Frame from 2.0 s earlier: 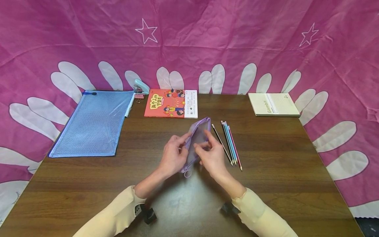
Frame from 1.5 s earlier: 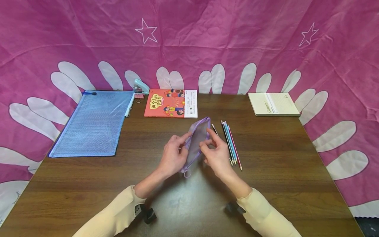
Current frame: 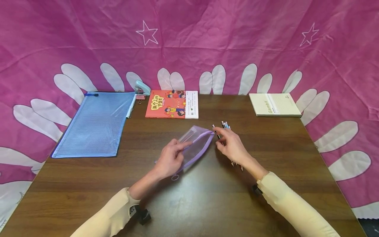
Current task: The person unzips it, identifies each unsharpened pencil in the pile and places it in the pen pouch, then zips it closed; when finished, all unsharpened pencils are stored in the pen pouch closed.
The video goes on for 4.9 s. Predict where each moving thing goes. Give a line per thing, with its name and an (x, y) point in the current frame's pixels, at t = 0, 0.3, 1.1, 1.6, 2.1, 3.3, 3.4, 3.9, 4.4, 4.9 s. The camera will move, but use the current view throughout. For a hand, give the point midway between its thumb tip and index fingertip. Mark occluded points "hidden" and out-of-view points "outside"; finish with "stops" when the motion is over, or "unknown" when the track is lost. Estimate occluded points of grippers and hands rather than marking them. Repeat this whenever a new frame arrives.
purple mesh pen pouch: (191, 146) (187, 147) (184, 148) (183, 146) (182, 146) (183, 143) stops
left hand: (185, 150) (183, 152) (179, 153) (172, 149) (152, 158) (157, 153) stops
right hand: (214, 135) (209, 137) (205, 143) (205, 143) (205, 143) (205, 143) (204, 141) (168, 156) (158, 155) (158, 155)

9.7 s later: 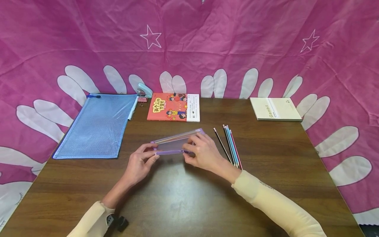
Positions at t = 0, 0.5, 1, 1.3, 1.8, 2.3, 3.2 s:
left hand: (157, 155) (156, 152) (153, 150) (151, 148) stops
right hand: (181, 152) (192, 148) (200, 145) (204, 143) (209, 142) (215, 142) (214, 148)

